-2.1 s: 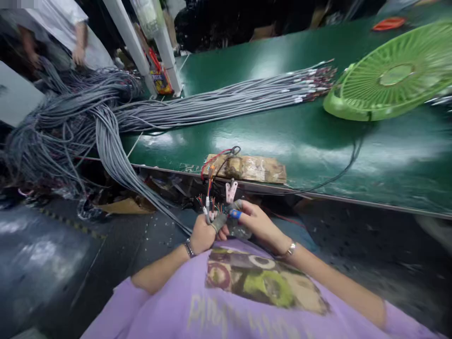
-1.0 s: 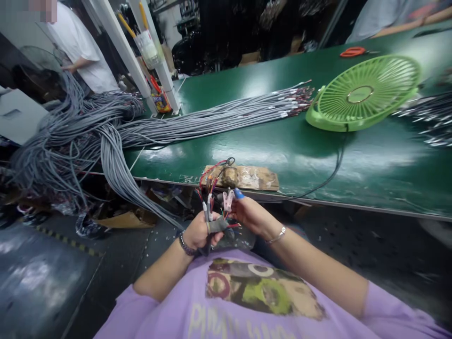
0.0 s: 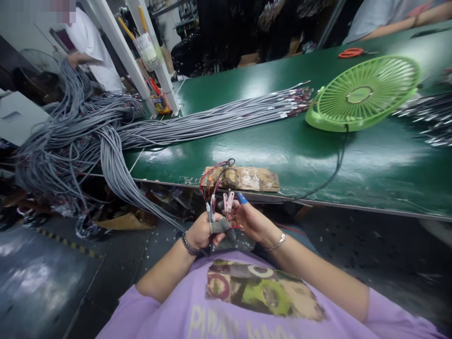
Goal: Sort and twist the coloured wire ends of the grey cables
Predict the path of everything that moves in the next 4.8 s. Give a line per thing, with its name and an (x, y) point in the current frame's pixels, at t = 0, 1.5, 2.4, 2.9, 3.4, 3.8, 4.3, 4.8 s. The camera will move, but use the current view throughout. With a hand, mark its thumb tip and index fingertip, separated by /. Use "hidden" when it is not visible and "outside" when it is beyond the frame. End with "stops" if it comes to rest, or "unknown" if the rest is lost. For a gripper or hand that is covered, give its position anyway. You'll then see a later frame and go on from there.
left hand: (231, 222)/(222, 233) (234, 223)/(225, 233) (229, 220)/(225, 238) (231, 222)/(231, 236) (231, 214)/(231, 231) (232, 220)/(231, 234) stops
right hand: (237, 193)/(225, 208) (232, 190)/(221, 205) (225, 218)/(231, 221) (233, 196)/(227, 209) (227, 189)/(221, 198) (234, 189)/(221, 201) (230, 188)/(222, 201) (230, 188)/(220, 200)

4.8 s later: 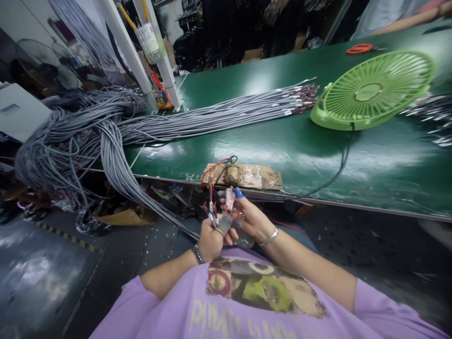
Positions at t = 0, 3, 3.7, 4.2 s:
left hand: (231, 214)/(233, 233) (230, 214)/(229, 228) (237, 225)/(230, 242) (231, 222)/(229, 238)
right hand: (231, 186)/(221, 197) (234, 186)/(219, 200) (230, 222)/(234, 224) (227, 219)/(234, 223)

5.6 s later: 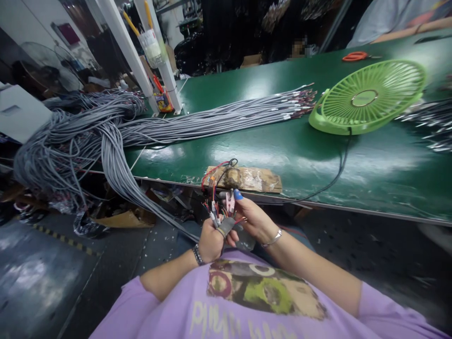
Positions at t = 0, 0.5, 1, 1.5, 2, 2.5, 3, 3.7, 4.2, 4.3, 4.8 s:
bundle of grey cables with coloured wire ends: (217, 220) (212, 224) (213, 220) (212, 228) (217, 226) (220, 229) (208, 227) (213, 219) (216, 217) (216, 217) (215, 224)
left hand: (235, 215)/(232, 231) (228, 219)/(228, 232) (231, 214)/(230, 229) (230, 224)/(227, 239) (234, 225)/(229, 240) (241, 235)/(234, 243) (224, 221)/(229, 239) (232, 221)/(230, 235) (235, 220)/(232, 233) (235, 220)/(233, 234) (234, 224)/(232, 242)
right hand: (230, 188)/(224, 197) (230, 194)/(226, 203) (233, 189)/(221, 197) (229, 216)/(230, 222) (232, 217)/(232, 222) (224, 224)/(230, 227) (224, 223)/(231, 225) (231, 191)/(224, 201) (231, 192)/(227, 200) (231, 191)/(225, 199) (237, 196)/(229, 212)

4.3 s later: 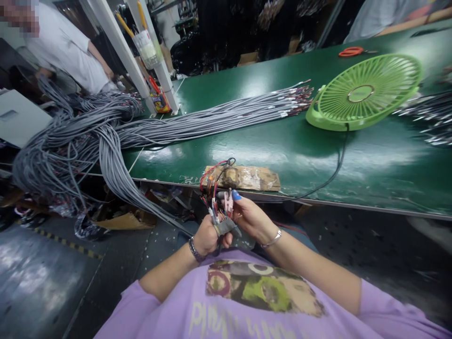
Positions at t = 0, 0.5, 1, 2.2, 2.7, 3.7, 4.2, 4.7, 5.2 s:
bundle of grey cables with coloured wire ends: (215, 217) (214, 224) (215, 225) (216, 220) (212, 223) (212, 224) (212, 220) (213, 222) (215, 226)
left hand: (234, 219)/(232, 233) (233, 223)/(232, 241) (236, 224)/(231, 242) (235, 217)/(234, 234) (229, 221)/(231, 239) (229, 222)/(231, 237) (232, 217)/(233, 231) (233, 221)/(233, 235) (234, 226)/(231, 244)
right hand: (229, 191)/(224, 198) (236, 196)/(228, 211) (226, 219)/(230, 220) unknown

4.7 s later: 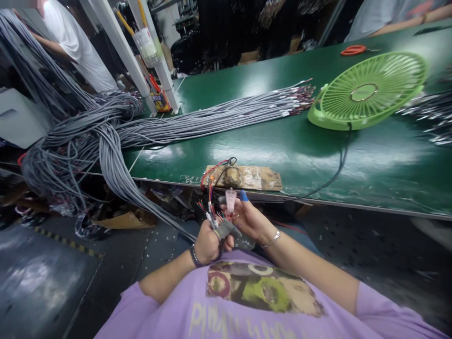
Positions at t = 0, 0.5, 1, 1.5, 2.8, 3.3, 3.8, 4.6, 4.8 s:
left hand: (234, 221)/(234, 235) (235, 226)/(232, 244) (230, 224)/(230, 240) (236, 227)/(232, 243) (229, 221)/(231, 234) (226, 214)/(230, 228) (228, 217)/(232, 231) (225, 214)/(222, 223) (230, 215)/(222, 225)
right hand: (238, 192)/(224, 203) (230, 224)/(234, 226) (223, 223)/(230, 226) (222, 222)/(229, 225) (235, 187)/(225, 198) unknown

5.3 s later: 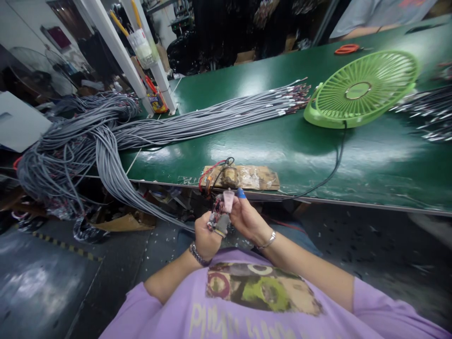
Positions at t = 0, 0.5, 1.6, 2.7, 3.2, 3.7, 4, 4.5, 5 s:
bundle of grey cables with coloured wire ends: (215, 218) (205, 221) (246, 232) (225, 231) (210, 227) (211, 225) (214, 226) (216, 225) (212, 224)
left hand: (229, 217)/(222, 225) (218, 213)/(223, 221) (251, 238)/(252, 234) (250, 240)/(235, 246) (230, 222)/(227, 234) (230, 223)/(224, 234) (234, 227)/(226, 234) (235, 228)/(226, 236) (230, 225)/(223, 236)
right hand: (235, 186)/(222, 197) (239, 196)/(235, 206) (251, 227)/(250, 226) (224, 231)/(233, 230) (232, 221)/(237, 226) (226, 224)/(232, 224) (222, 221)/(229, 223) (223, 221)/(228, 223) (229, 217)/(231, 221)

